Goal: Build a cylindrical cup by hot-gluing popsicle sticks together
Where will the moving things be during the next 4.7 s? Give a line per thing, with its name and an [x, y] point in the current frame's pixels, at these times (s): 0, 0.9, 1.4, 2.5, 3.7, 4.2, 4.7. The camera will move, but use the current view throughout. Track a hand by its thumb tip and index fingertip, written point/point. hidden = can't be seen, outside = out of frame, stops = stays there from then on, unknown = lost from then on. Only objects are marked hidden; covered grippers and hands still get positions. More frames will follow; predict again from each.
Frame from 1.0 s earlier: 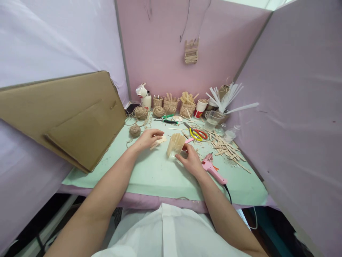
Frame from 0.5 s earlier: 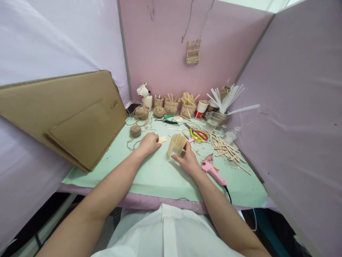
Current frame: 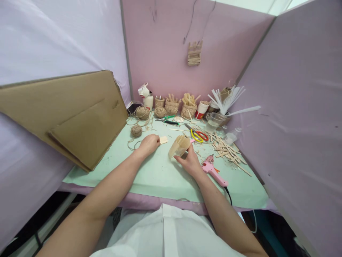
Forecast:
pink hot glue gun: [213, 171] [213, 171] [213, 171] [209, 167] [189, 154] stops
wooden popsicle stick: [163, 139] [175, 146] [169, 162] [160, 138] [167, 152] stops
left hand: [158, 143]/[159, 143] [170, 147]/[168, 147] [171, 161]/[174, 161] [162, 132]/[159, 136] [168, 146]/[169, 145] stops
right hand: [176, 156]/[183, 142] [183, 144]/[182, 146] [179, 150]/[178, 155] [211, 170]/[216, 173] [190, 163]/[183, 161] stops

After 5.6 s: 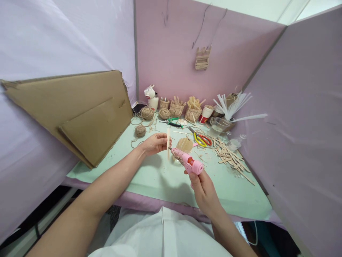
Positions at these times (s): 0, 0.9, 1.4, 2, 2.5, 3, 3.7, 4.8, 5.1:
pink hot glue gun: [188, 161] [192, 177] [211, 172] [217, 180] stops
wooden popsicle stick: [168, 143] [166, 140] [174, 153] [184, 157] [181, 155] [180, 155] [181, 154] [181, 155] hidden
left hand: [170, 140]/[170, 140] [166, 135]/[166, 136] [176, 153]/[176, 151] [184, 162]/[184, 159] [179, 148]/[186, 139] [177, 164]/[181, 137] [178, 164]/[184, 146] [178, 162]/[181, 150] [178, 162]/[182, 149]
right hand: [191, 170]/[185, 172] [196, 182]/[194, 184] [214, 174]/[216, 172] [191, 154]/[192, 160] [185, 151]/[187, 155] [185, 150]/[186, 154] [185, 147]/[186, 152] [184, 147]/[186, 151] [184, 146]/[186, 147]

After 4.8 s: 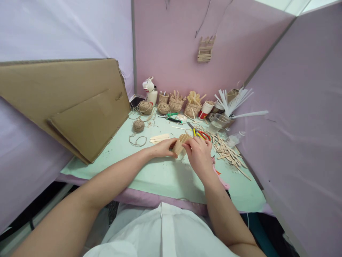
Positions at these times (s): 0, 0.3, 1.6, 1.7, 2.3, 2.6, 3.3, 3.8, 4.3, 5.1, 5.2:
left hand: [177, 158]/[180, 146] [178, 158]/[182, 145] [176, 156]/[181, 145] [176, 156]/[181, 144] [179, 157]/[181, 146] [178, 157]/[181, 146] [177, 157]/[181, 147] [177, 158]/[183, 138] [158, 132]/[161, 129] [157, 133]/[159, 134] [160, 131]/[161, 130]
right hand: [184, 143]/[186, 147] [185, 142]/[186, 143] [180, 151]/[184, 140] [180, 152]/[185, 140] [180, 156]/[184, 141] [180, 155]/[184, 141] [184, 146]/[184, 143] [188, 145]/[188, 138] [179, 152]/[189, 136] [176, 155]/[190, 135] [176, 154]/[190, 135]

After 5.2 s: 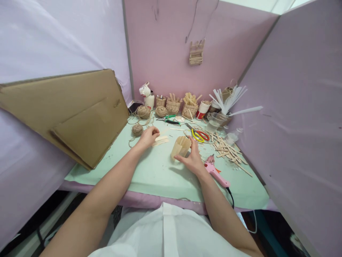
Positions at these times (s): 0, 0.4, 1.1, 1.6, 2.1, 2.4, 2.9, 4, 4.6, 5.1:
pink hot glue gun: [215, 172] [215, 172] [215, 172] [215, 172] [215, 172] [215, 172] [215, 172] [222, 151] [191, 156] [186, 157]
wooden popsicle stick: [162, 137] [168, 153] [173, 165] [170, 165] [167, 161] [168, 159] [167, 154] [164, 148] [166, 151] [166, 152]
left hand: [159, 134]/[159, 133] [168, 155]/[167, 153] [173, 159]/[178, 162] [174, 164]/[176, 164] [168, 161]/[170, 161] [170, 159]/[171, 159] [169, 154]/[170, 154] [164, 142]/[165, 141] [168, 146]/[170, 146] [167, 148]/[169, 148]
right hand: [175, 155]/[188, 135] [192, 152]/[190, 152] [186, 153]/[185, 159] [186, 155]/[182, 157] [221, 172]/[226, 168] [199, 161]/[202, 151] [178, 152]/[186, 134] [221, 157]/[220, 161] [193, 166]/[184, 163] [188, 167]/[181, 164]

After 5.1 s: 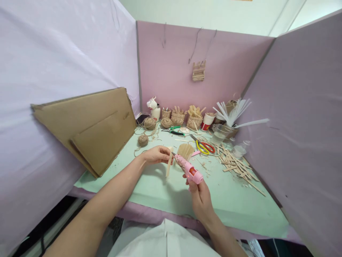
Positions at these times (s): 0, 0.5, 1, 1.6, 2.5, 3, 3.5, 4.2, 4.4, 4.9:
pink hot glue gun: [189, 169] [189, 170] [188, 171] [185, 172] [184, 173] [212, 175] [219, 185] stops
wooden popsicle stick: [169, 163] [169, 163] [169, 159] [169, 156] [166, 150] [170, 155] [181, 164] [191, 163] [190, 164] [183, 163]
left hand: [171, 159]/[173, 159] [171, 159]/[172, 159] [170, 154]/[171, 153] [169, 151]/[170, 150] [166, 146]/[167, 145] [170, 152]/[171, 151] [181, 167]/[182, 165] [175, 150]/[176, 153] [177, 151]/[183, 143] [183, 154]/[185, 155]
right hand: [191, 179]/[184, 177] [191, 179]/[184, 176] [190, 181]/[183, 178] [189, 181]/[182, 180] [188, 181]/[183, 183] [214, 179]/[216, 177] [189, 161]/[192, 167] [199, 157]/[197, 160] [197, 157]/[195, 161] [187, 157]/[186, 161]

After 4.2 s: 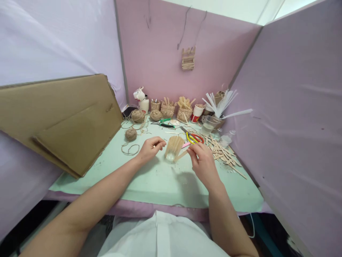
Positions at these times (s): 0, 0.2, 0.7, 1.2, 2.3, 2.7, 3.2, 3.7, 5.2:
wooden popsicle stick: [181, 156] [180, 156] [173, 155] [171, 154] [172, 154] [171, 154] [171, 153] [171, 153] hidden
left hand: [165, 143]/[165, 146] [167, 144]/[172, 136] [172, 146]/[175, 148] [172, 147]/[176, 147] [170, 159]/[167, 131] [170, 162]/[174, 144] [170, 161]/[172, 148] [171, 160]/[173, 148] [173, 158]/[174, 145]
right hand: [189, 149]/[186, 152] [187, 149]/[185, 153] [177, 149]/[176, 153] [175, 148]/[175, 153] [174, 148]/[175, 151] [174, 148]/[174, 149] [175, 147]/[174, 148] [175, 146]/[174, 147] [173, 150]/[184, 137]

